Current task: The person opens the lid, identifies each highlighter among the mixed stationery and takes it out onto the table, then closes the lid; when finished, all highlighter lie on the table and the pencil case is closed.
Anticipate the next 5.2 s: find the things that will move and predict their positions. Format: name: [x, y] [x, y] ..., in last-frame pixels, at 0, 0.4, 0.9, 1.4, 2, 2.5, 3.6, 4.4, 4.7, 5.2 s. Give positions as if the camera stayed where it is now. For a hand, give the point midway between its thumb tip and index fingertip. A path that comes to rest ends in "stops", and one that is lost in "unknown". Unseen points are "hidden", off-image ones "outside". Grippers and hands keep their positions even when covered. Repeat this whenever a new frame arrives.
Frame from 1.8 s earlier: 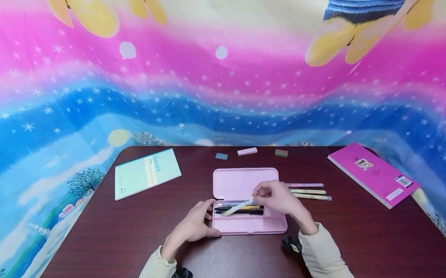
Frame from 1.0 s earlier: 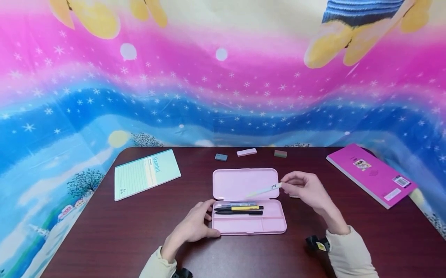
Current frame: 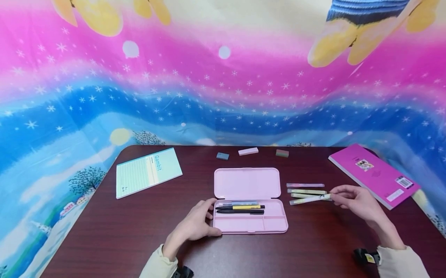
right hand: [326, 194] [332, 204] [332, 203] [330, 193] [291, 186] [264, 190] [259, 209] stops

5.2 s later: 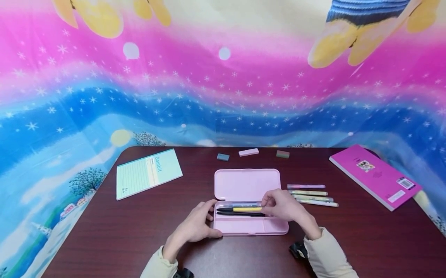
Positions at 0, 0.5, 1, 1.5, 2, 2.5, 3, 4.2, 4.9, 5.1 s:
yellow and black pen: [241, 209] [242, 204] [249, 193] [271, 187] [297, 194] [318, 206] stops
right hand: [259, 209] [257, 200] [268, 186] [292, 181] [319, 191] [341, 205] [343, 206] [337, 200] [286, 191] [269, 194]

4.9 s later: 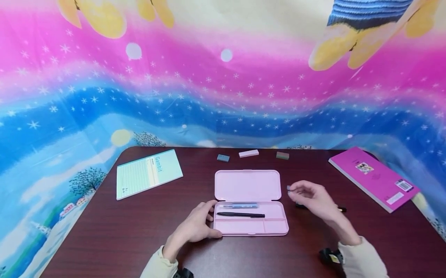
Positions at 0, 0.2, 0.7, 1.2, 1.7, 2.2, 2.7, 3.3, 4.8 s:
black pen: [241, 215] [241, 215] [241, 215] [241, 215] [241, 215] [241, 216] [241, 216] [242, 213] [290, 189]
right hand: [286, 192] [269, 195] [254, 204] [254, 210] [256, 216] [256, 217] [256, 218] [257, 212] [310, 189]

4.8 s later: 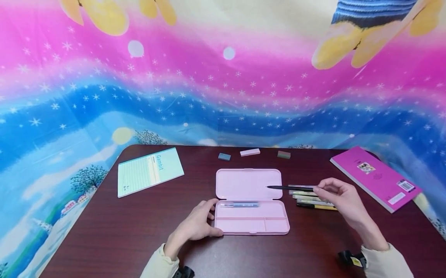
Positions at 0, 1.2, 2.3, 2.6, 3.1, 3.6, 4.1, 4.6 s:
black pen: [292, 188] [318, 208] stops
right hand: [312, 189] [340, 212] [339, 212] [338, 198] [306, 183] [269, 185] [253, 197] [251, 205]

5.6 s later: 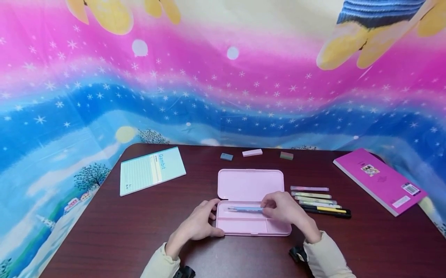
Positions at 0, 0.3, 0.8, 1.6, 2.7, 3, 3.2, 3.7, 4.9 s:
light blue highlighter: [247, 209] [249, 206] [255, 200] [279, 185] [322, 212] [325, 214] [327, 215] [329, 219] [331, 220]
right hand: [259, 209] [261, 203] [266, 193] [296, 181] [340, 208] [342, 212] [345, 216] [346, 218] [307, 183]

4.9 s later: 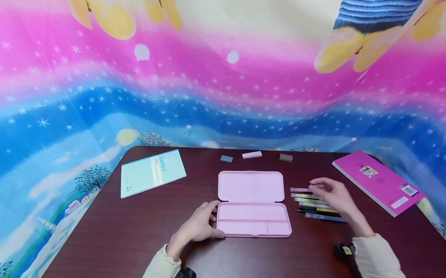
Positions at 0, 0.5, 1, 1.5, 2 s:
right hand: [307, 184] [280, 181] [280, 182] [287, 200] unknown

